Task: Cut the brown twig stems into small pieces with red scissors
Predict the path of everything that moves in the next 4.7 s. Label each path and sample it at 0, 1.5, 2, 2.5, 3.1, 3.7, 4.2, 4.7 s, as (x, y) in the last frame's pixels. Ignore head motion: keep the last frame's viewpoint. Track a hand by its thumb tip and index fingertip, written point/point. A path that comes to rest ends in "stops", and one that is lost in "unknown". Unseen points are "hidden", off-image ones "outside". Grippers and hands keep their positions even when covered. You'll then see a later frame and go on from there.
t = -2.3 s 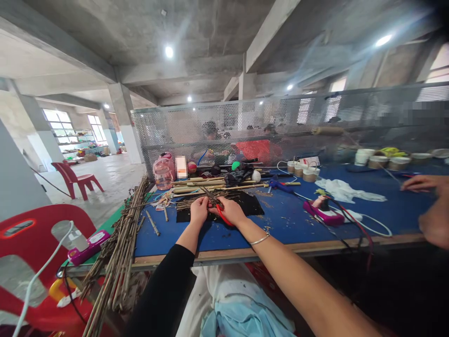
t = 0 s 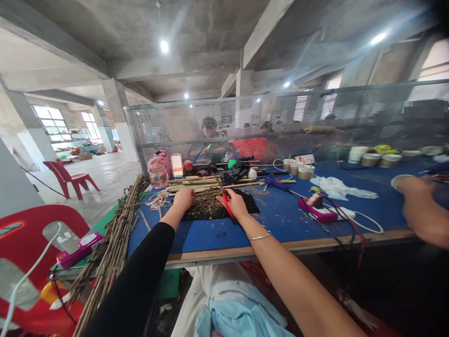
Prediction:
red-handled scissors: (225, 198) (227, 195) (225, 197) (225, 197) (225, 198) (218, 205) (230, 195) (230, 192)
brown twig stem: hidden hidden (201, 195) (198, 204) (198, 203) (198, 198) (208, 198) hidden
left hand: (192, 197)/(194, 197) (197, 187)/(199, 185) (203, 192)/(204, 191) (201, 194)/(202, 193) (201, 197)/(198, 195) (195, 193)/(197, 193) (208, 200)/(211, 200) (208, 201)/(206, 206)
right hand: (219, 198)/(222, 192) (222, 195)/(226, 191) (220, 196)/(224, 191) (220, 197)/(224, 191) (220, 198)/(224, 192) (210, 210)/(212, 199) (220, 194)/(223, 191) (224, 190)/(226, 189)

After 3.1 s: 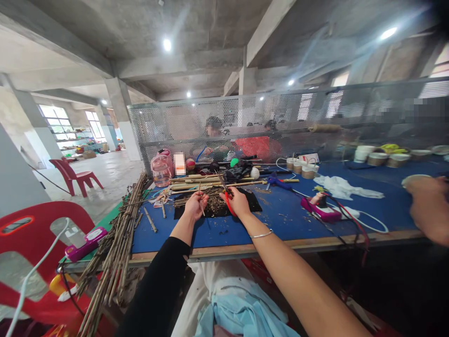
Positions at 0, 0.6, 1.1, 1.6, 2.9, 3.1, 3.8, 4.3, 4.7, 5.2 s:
red-handled scissors: (227, 196) (221, 203) (233, 193) (233, 191) (233, 183) (226, 181) (222, 194) (216, 201) stops
brown twig stem: (201, 200) (201, 196) (211, 195) hidden (214, 193) (214, 192) (208, 190) (211, 192) stops
left hand: (204, 195)/(201, 193) (198, 191)/(200, 191) (211, 197)/(213, 198) (211, 198)/(209, 203) (215, 194)/(217, 196) (217, 194)/(218, 195) (208, 191)/(209, 194) (211, 193)/(212, 196) stops
right hand: (222, 196)/(226, 190) (213, 207)/(214, 196) (223, 192)/(226, 190) (227, 188)/(229, 187) (223, 181)/(226, 180) (217, 181)/(219, 177) (217, 194)/(223, 195) (211, 204)/(216, 196) (211, 202)/(214, 198) (211, 201)/(216, 200)

